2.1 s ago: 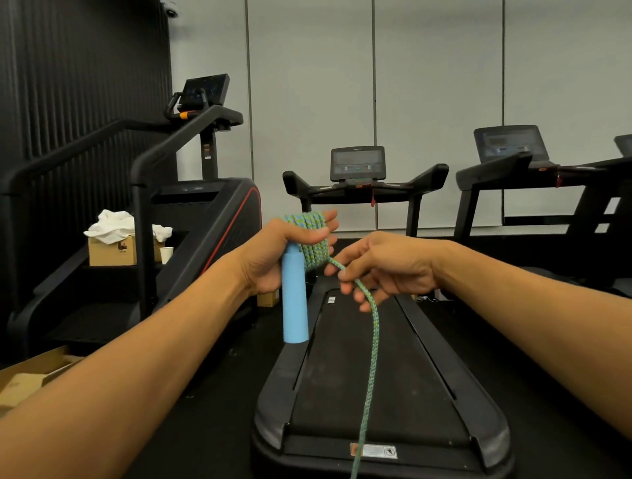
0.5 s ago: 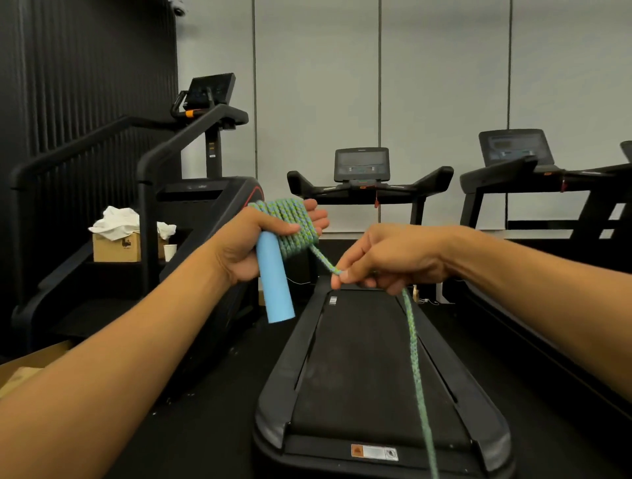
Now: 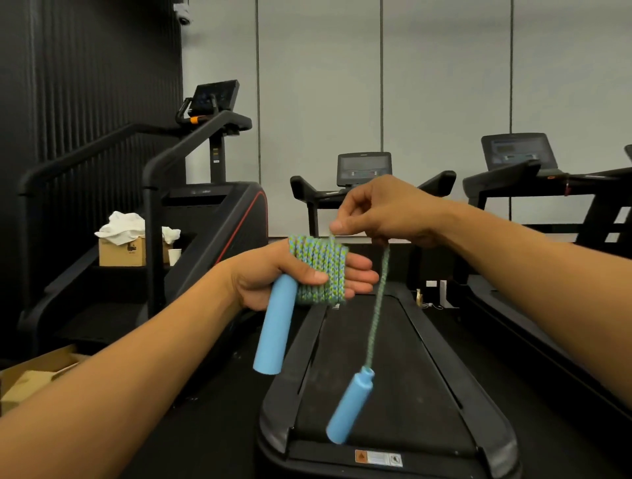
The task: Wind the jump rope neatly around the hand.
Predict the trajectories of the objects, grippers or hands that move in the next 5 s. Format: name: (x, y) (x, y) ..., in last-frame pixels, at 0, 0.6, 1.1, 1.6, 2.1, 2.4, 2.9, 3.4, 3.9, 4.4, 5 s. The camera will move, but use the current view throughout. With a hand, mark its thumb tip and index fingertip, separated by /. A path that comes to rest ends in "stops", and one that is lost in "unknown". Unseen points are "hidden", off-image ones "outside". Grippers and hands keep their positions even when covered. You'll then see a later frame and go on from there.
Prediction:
green jump rope with blue handles: (311, 277) (291, 266) (318, 274) (314, 266) (320, 269) (332, 262) (355, 252) (360, 253) (347, 278) (294, 351) outside
left hand: (334, 283)/(369, 268) (298, 224)/(328, 247) (345, 266)/(369, 270) (339, 228)/(346, 239) (335, 242)/(339, 250) (350, 217)/(345, 243) (369, 201)/(363, 225) (374, 218)/(379, 230) (351, 229)/(355, 236) (299, 294)/(305, 306) (220, 430)/(235, 439)
right hand: (329, 229)/(341, 231) (317, 292)/(321, 300) (326, 233)/(327, 238) (331, 201)/(340, 242) (319, 202)/(335, 244) (330, 199)/(346, 237) (351, 194)/(352, 222) (360, 197)/(351, 219) (350, 216)/(344, 207) (310, 287)/(298, 299) (227, 422)/(221, 427)

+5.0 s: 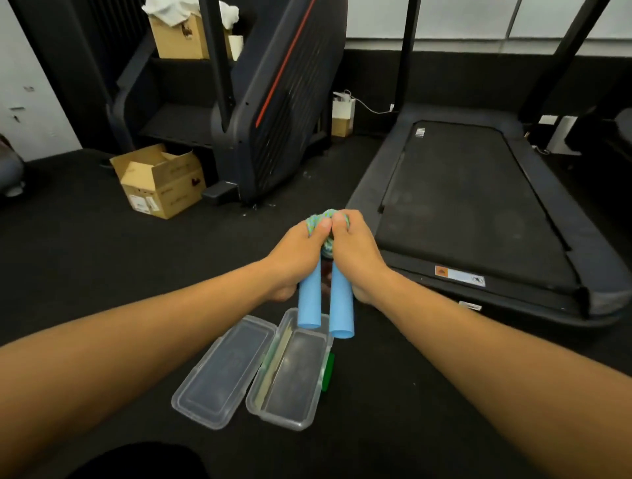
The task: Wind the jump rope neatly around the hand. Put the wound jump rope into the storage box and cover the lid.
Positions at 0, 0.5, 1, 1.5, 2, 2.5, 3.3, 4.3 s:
green jump rope with blue handles: (326, 265) (298, 352) (294, 366) (293, 370) (284, 367) (294, 365) stops
clear plastic box lid: (225, 371) (225, 371) (225, 371) (225, 371) (228, 365) (234, 370) (286, 342) (292, 365)
left hand: (330, 219)/(344, 230) (295, 316)/(300, 319) (295, 331)/(297, 336) (267, 318)/(270, 327) (247, 338)/(234, 328) (233, 362)/(204, 350) (284, 322)/(281, 307) (278, 342)/(278, 321)
right hand: (335, 213)/(328, 218) (308, 313)/(301, 316) (303, 331)/(299, 335) (302, 355)/(314, 338) (284, 344)/(291, 320) (258, 344)/(259, 325) (304, 327)/(303, 323) (318, 352)/(323, 343)

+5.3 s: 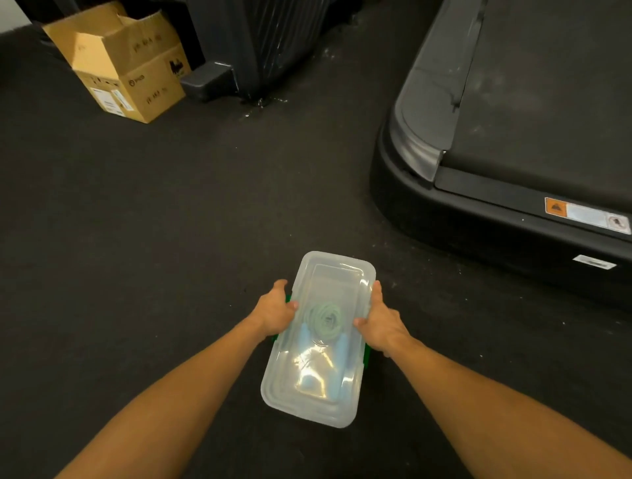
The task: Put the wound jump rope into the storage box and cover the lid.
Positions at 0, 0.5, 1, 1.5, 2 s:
left hand: (295, 303)/(282, 280) (300, 306)/(299, 273) (339, 338)/(320, 281) (340, 344)/(322, 285) (338, 315)/(320, 272)
right hand: (346, 320)/(373, 275) (345, 317)/(378, 276) (345, 329)/(381, 289) (331, 333)/(363, 295) (344, 324)/(371, 278)

